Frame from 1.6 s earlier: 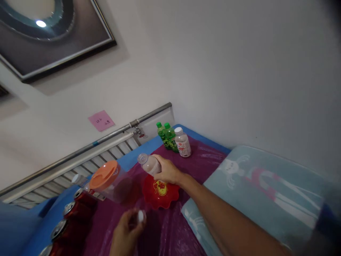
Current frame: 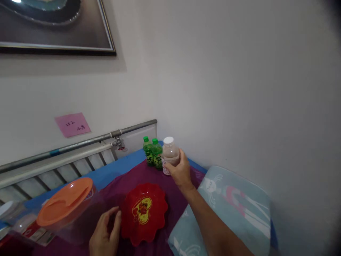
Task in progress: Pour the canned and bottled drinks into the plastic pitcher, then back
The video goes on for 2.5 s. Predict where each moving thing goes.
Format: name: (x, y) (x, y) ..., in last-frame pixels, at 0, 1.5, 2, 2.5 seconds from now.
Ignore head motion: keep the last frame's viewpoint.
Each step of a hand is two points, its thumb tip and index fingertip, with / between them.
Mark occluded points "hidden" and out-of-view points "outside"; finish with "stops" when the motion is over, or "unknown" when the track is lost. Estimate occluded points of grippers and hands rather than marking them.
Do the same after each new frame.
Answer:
clear plastic bottle with white label: (171, 156) (176, 165) stops
white cap of white-label bottle: (168, 141) (175, 151) stops
small clear bottle with red label: (27, 225) (27, 225) (13, 245) outside
white cap of small red-label bottle: (6, 210) (6, 210) outside outside
right hand: (167, 163)/(175, 147) (140, 197)/(134, 194) (139, 191)/(136, 189) (136, 200)/(130, 196)

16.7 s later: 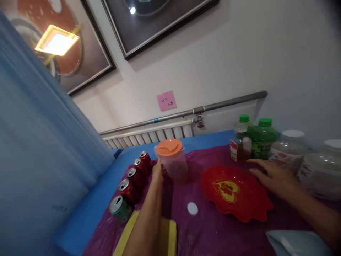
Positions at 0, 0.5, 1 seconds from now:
green drink can: (121, 209) (121, 210) (153, 193)
right hand: (250, 167)/(245, 163) (247, 169)/(241, 165) (229, 179)/(222, 165)

